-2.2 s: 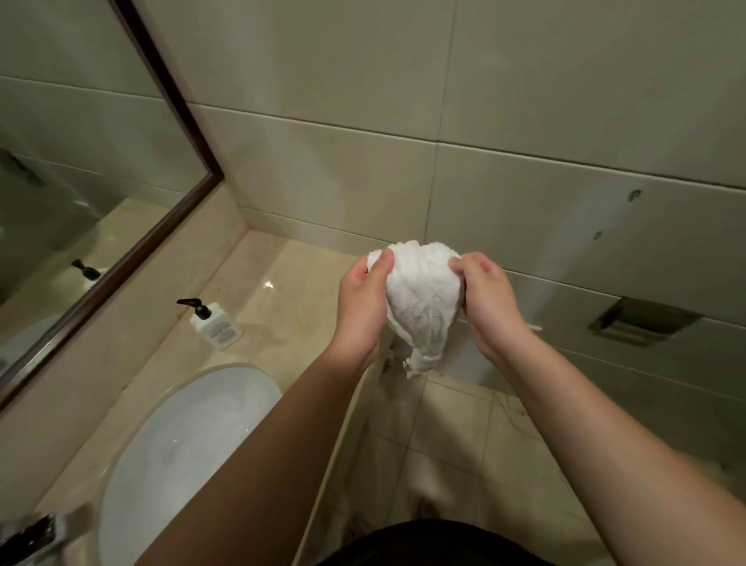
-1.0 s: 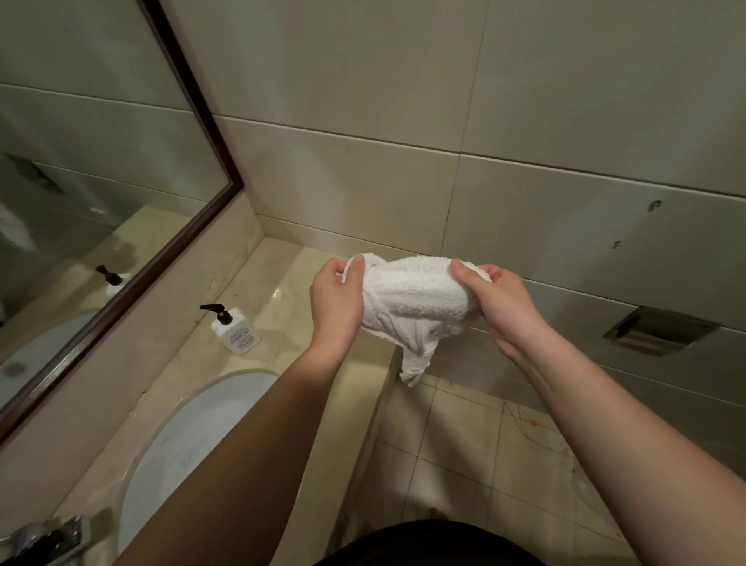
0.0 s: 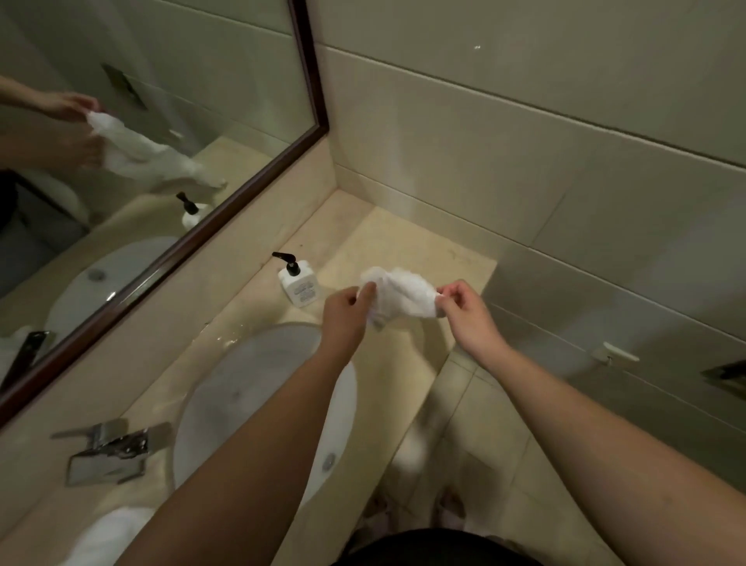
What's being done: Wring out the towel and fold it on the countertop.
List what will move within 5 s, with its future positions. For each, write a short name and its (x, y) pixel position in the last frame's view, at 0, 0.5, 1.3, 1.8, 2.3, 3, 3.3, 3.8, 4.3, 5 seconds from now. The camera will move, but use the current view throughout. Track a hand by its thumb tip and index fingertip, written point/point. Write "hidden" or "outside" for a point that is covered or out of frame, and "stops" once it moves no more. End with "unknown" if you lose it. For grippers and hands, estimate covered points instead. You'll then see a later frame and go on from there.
white towel with red flower emblem: (400, 294) (395, 359) (406, 348) (401, 346) (408, 341) (410, 328) (397, 303) (401, 302) (400, 308) (411, 301)
left hand: (368, 289)/(367, 319) (368, 376)/(360, 380) (410, 355)/(401, 359) (399, 313)/(399, 329) (401, 299)/(396, 307) (378, 290)/(389, 295) (380, 279)/(382, 291) (387, 267)/(389, 292) (396, 274)/(391, 291) (393, 267)/(387, 282)
right hand: (437, 305)/(440, 307) (416, 362)/(415, 370) (417, 348)/(412, 354) (404, 318)/(399, 324) (415, 303)/(411, 313) (415, 289)/(423, 303) (413, 278)/(410, 288) (417, 279)/(419, 291) (406, 283)/(411, 287) (421, 268)/(419, 269)

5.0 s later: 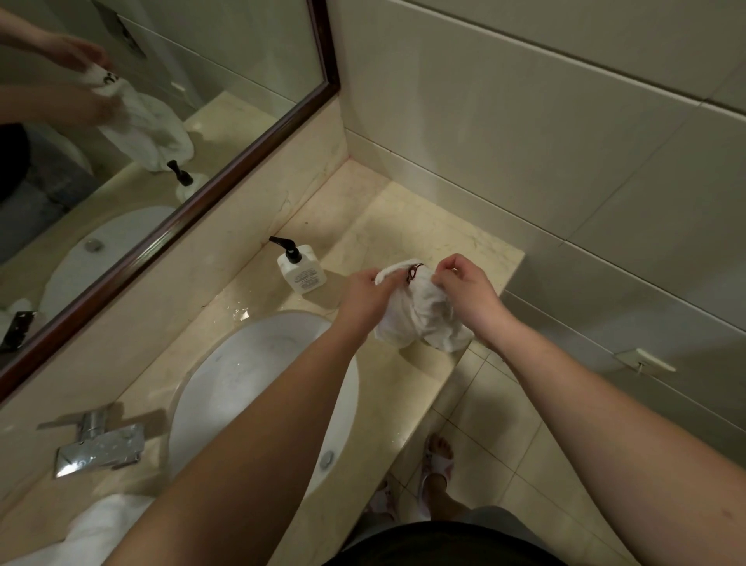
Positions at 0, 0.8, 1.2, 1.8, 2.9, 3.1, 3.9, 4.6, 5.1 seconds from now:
white towel with red flower emblem: (422, 308) (416, 296) (414, 313) (424, 335) (424, 314) (424, 314) (470, 331) (552, 308) (527, 331)
left hand: (404, 267)/(396, 283) (386, 269)/(394, 264) (395, 279)/(386, 283) (401, 327)/(390, 324) (388, 347)/(379, 345) (382, 335)/(379, 345) (406, 204)/(410, 229) (466, 111)/(473, 119) (465, 172)/(465, 192)
right hand: (437, 271)/(434, 272) (433, 267)/(440, 263) (426, 266)/(420, 282) (415, 319)/(426, 323) (453, 324)/(457, 336) (452, 343)/(454, 346) (624, 253)/(630, 295) outside (732, 241)/(739, 251)

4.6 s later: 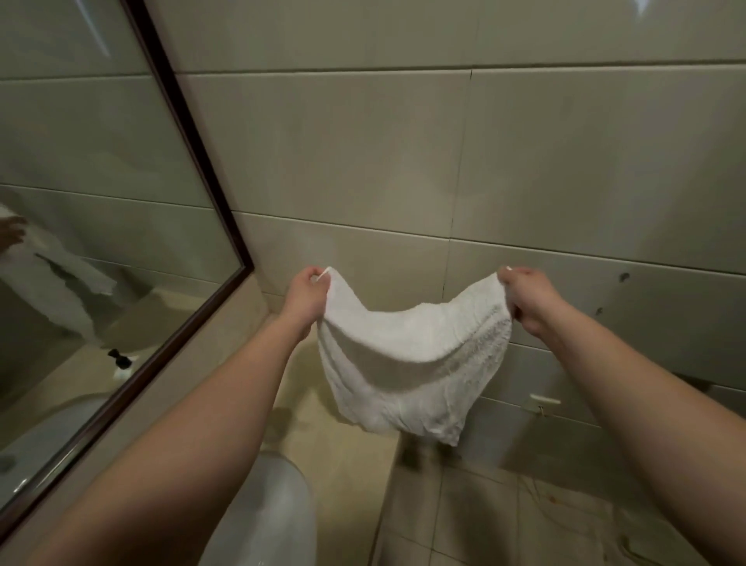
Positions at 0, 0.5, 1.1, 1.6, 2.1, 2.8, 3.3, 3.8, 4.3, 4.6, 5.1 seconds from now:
white towel with red flower emblem: (410, 362) (404, 383) (393, 338) (398, 338) (388, 330) (397, 348) (382, 381) (382, 350) (364, 361) (347, 347) (337, 353)
left hand: (325, 269)/(330, 271) (336, 299)/(340, 309) (270, 266)/(271, 289) (296, 264)/(283, 269) (287, 279)/(276, 286) (318, 284)/(316, 302) (410, 297)/(392, 302) (371, 285)/(386, 281) (337, 276)/(348, 278) (292, 280)/(299, 282) (272, 313)/(281, 312)
right hand: (496, 268)/(497, 274) (478, 298)/(480, 302) (506, 263)/(514, 262) (504, 253)/(512, 255) (487, 274)/(507, 275) (452, 276)/(455, 284) (397, 281)/(399, 292) (393, 265)/(398, 278) (400, 309)/(387, 293) (391, 298)/(395, 296) (369, 301)/(374, 302)

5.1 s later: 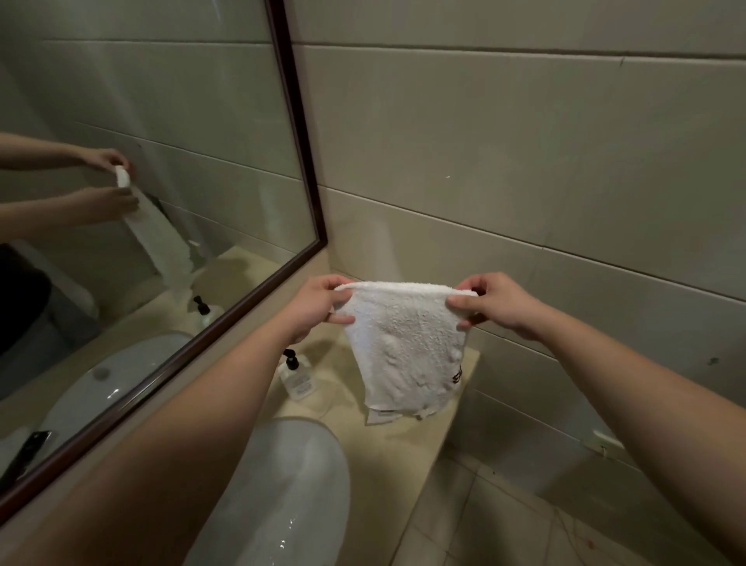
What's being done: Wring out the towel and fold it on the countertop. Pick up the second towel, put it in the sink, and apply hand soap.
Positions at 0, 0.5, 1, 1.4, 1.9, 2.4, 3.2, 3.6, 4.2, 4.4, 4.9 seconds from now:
white towel with red flower emblem: (406, 345) (388, 310) (390, 412) (393, 418) (395, 421) (396, 427) (376, 373) (377, 377) (375, 366) stops
left hand: (348, 293)/(357, 294) (335, 282)/(336, 279) (338, 410)/(337, 412) (345, 402)/(342, 400) (358, 371)/(347, 372) (373, 392)/(357, 406) (359, 355)/(337, 349) (372, 363)/(356, 351) (365, 376)/(348, 363) (350, 398)/(332, 386) (243, 545)/(211, 529)
right hand: (448, 300)/(453, 301) (429, 277)/(436, 272) (422, 408)/(428, 410) (425, 395)/(428, 400) (418, 367)/(423, 362) (409, 391)/(425, 392) (387, 341)/(394, 322) (380, 362)/(383, 340) (381, 368)/(375, 348) (368, 386)/(361, 364) (264, 500)/(250, 466)

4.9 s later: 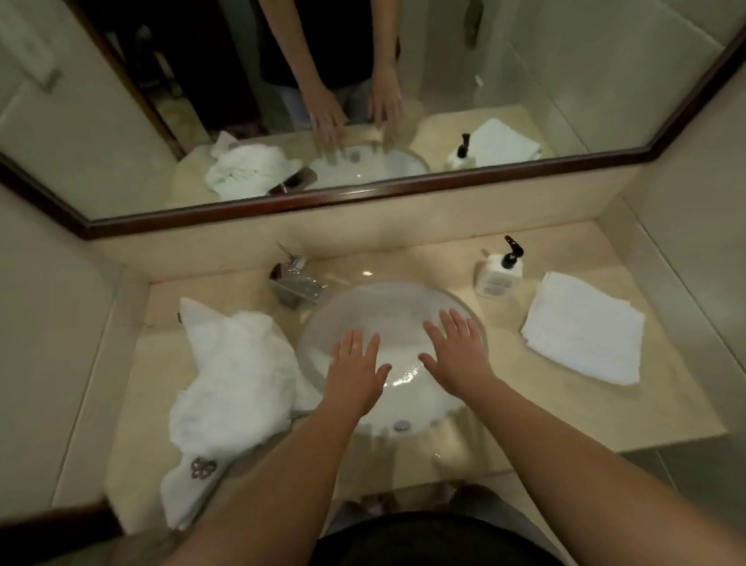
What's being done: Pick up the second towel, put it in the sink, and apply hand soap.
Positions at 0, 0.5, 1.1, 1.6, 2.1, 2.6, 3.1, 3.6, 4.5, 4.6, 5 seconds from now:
white hand towel: (239, 373) (239, 373) (239, 373) (244, 370) (234, 366) (219, 373) (321, 328) (404, 322) (386, 348) (384, 347) (388, 339)
left hand: (383, 360)/(370, 328) (298, 379)/(273, 354) (212, 416)/(190, 400) (211, 404)/(205, 396) (180, 389)/(172, 399) (168, 341)/(163, 341) (252, 292)/(254, 290) (342, 263)/(344, 265) (333, 314)/(332, 336) (334, 310)/(335, 330) (356, 317)/(346, 319)
right hand: (416, 347)/(422, 313) (344, 365)/(336, 333) (267, 377)/(263, 352) (257, 380)/(262, 372) (241, 373)/(241, 369) (185, 315)/(184, 313) (336, 256)/(332, 259) (446, 253)/(442, 255) (414, 300)/(415, 304) (411, 293)/(412, 298) (408, 296)/(413, 291)

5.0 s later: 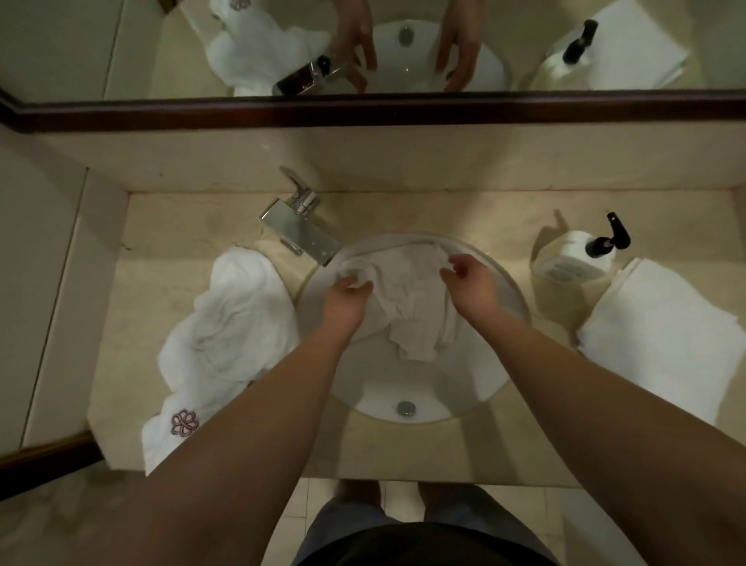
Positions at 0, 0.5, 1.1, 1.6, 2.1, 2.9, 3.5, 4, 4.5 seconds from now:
white hand towel: (408, 298) (389, 292) stops
white soap bottle with black pump: (576, 257) (576, 257) (559, 258) (499, 311) (424, 345) (422, 333) (470, 300) (574, 265) (587, 250)
left hand: (373, 284)/(361, 280) (500, 277)/(484, 261) (567, 267)/(557, 237) (503, 301)/(492, 285) (415, 317)/(413, 315) (413, 307)/(409, 305) (462, 291)/(456, 274) (559, 269)/(549, 239) (564, 255)/(555, 229)
right hand: (445, 269)/(452, 261) (567, 297)/(568, 295) (583, 269)/(600, 243) (517, 307)/(523, 282) (429, 328)/(447, 268) (426, 312)/(426, 258) (479, 300)/(489, 269) (572, 275)/(593, 251) (576, 266)/(598, 245)

